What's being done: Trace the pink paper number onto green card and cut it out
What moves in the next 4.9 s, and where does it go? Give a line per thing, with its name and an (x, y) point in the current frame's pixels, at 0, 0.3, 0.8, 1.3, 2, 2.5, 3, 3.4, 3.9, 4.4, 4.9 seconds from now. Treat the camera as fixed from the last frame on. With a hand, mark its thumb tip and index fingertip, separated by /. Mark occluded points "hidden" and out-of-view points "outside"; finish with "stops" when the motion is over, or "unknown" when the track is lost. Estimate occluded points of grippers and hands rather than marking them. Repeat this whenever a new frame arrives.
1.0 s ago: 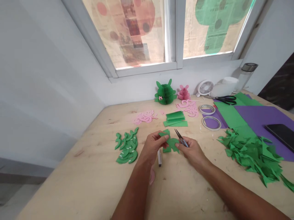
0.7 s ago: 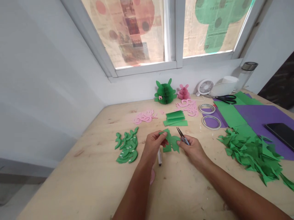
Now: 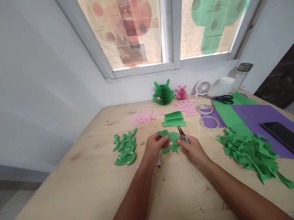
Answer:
small green card cutout: (170, 136) (171, 135) (171, 139) (172, 137) (166, 132) stops
small thread snips: (183, 135) (187, 132) (184, 134) (185, 134) (179, 141) (179, 137) stops
right hand: (177, 140)/(180, 142) (180, 137)/(183, 139) (178, 139)/(181, 140) (178, 138)/(181, 139) (178, 136)/(175, 145) (179, 134)/(176, 144) stops

